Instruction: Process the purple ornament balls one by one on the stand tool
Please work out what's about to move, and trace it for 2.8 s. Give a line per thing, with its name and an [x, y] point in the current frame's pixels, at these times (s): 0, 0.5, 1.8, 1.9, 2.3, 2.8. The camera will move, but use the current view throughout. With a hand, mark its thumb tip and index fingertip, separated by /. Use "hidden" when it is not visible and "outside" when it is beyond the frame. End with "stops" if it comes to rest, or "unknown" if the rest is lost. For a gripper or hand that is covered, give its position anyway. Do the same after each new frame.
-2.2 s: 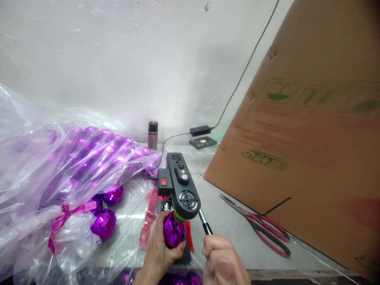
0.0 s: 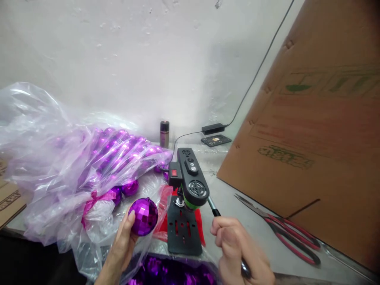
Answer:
purple faceted ornament ball: [144, 216] [172, 232] [173, 215] [175, 217] [169, 211] [178, 221]
left hand: [134, 204]/[142, 203] [176, 239]/[167, 217] [180, 226]/[168, 202] [181, 228]/[170, 205] [168, 210]/[165, 199] [183, 233]/[172, 204]
right hand: [224, 226]/[221, 256] [224, 214]/[224, 247] [226, 216]/[220, 242] stops

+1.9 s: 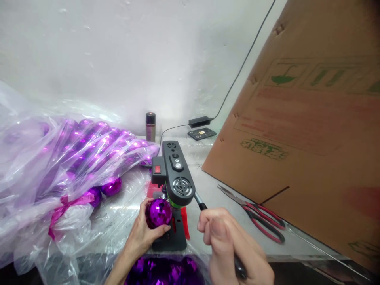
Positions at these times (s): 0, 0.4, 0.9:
purple faceted ornament ball: [160, 214] [153, 208] [163, 217]
left hand: [165, 224]/[155, 201] [152, 208]/[150, 195] [168, 228]/[157, 199]

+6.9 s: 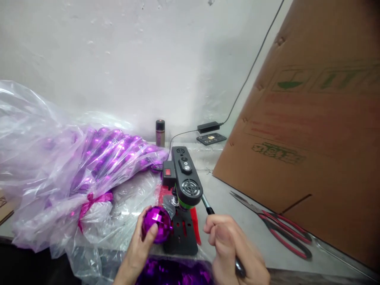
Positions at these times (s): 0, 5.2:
left hand: [151, 218]/[149, 208] [140, 172]/[135, 167]

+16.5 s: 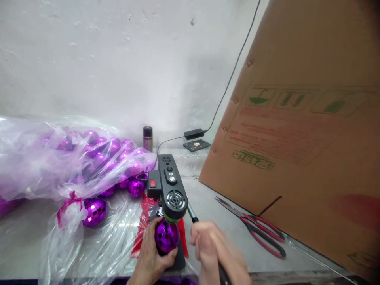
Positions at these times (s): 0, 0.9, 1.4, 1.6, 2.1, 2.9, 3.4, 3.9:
purple faceted ornament ball: [137, 188] [137, 188] [137, 188] [137, 185] [134, 223] [161, 235] [150, 227] [160, 233]
left hand: [170, 244]/[161, 219] outside/[164, 278] [136, 208]/[139, 208] [141, 194]/[142, 180] [122, 215]/[135, 213] [164, 243]/[151, 220] [151, 226]/[146, 214] [162, 241]/[152, 217]

